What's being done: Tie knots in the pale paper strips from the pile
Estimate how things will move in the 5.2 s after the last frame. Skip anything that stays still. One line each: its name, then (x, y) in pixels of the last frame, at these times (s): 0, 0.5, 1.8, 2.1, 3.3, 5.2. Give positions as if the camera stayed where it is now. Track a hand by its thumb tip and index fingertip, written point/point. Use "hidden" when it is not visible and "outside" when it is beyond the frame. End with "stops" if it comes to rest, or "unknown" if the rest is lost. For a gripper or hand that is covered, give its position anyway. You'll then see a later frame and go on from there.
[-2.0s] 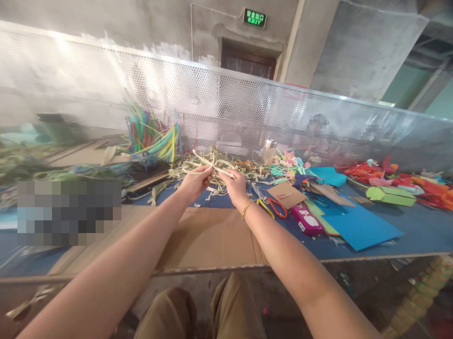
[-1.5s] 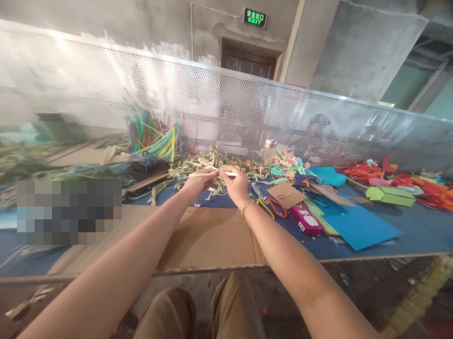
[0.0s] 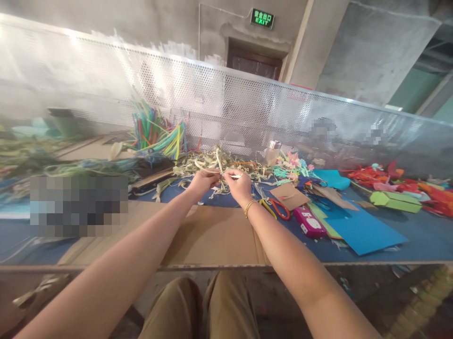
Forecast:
left hand: (225, 177)/(222, 177) (221, 176)/(219, 180) (224, 176)/(222, 176) (227, 179)/(224, 179) (227, 177)/(225, 177) (222, 266)/(230, 257)

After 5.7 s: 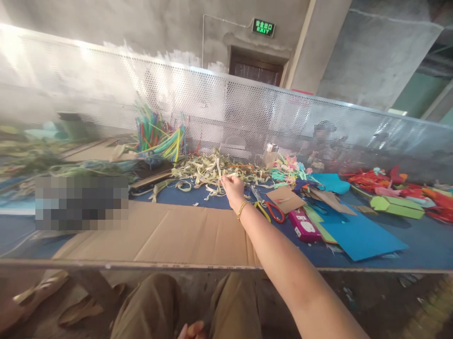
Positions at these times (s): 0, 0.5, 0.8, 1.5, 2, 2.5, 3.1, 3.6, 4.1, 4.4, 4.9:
pale paper strip: (222, 176) (222, 175) (220, 177) (205, 162) (204, 172) (209, 170) (207, 171) (207, 173) (207, 172) (209, 174) (204, 170)
large brown cardboard sheet: (173, 234) (173, 234) (176, 236) (168, 245) stops
right hand: (223, 177)/(223, 180) (224, 175)/(223, 179) (221, 177)/(221, 180) (205, 161)/(206, 165) (208, 174)/(208, 177) (213, 172)/(212, 172) (211, 171)/(210, 172) (211, 171)/(211, 174) (210, 170)/(210, 173) (212, 169)/(211, 174) (211, 170)/(218, 171)

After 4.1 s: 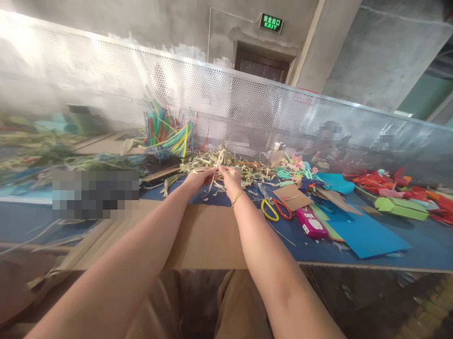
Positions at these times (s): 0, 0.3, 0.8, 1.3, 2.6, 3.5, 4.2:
right hand: (220, 166)/(219, 169) (221, 165)/(220, 170) (220, 165)/(226, 167) (211, 174)/(215, 173) (218, 172)/(216, 173) stops

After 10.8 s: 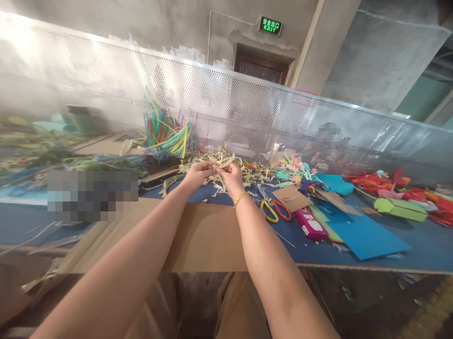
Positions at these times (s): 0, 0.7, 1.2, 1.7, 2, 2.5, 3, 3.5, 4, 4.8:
left hand: (219, 172)/(218, 167) (214, 167)/(212, 162) (211, 166)/(208, 165) (212, 169)/(209, 168) (212, 169)/(210, 167) (217, 169)/(215, 166) (220, 173)/(218, 164) (218, 172)/(219, 166) (212, 165)/(209, 162) (209, 169)/(203, 165)
right hand: (216, 167)/(220, 167) (215, 167)/(221, 167) (214, 169)/(213, 165) (211, 168)/(211, 168) (211, 168)/(213, 169) (215, 166)/(220, 163) (217, 166)/(217, 169) (217, 166)/(218, 171) (218, 168)/(216, 169) (215, 164)/(210, 163)

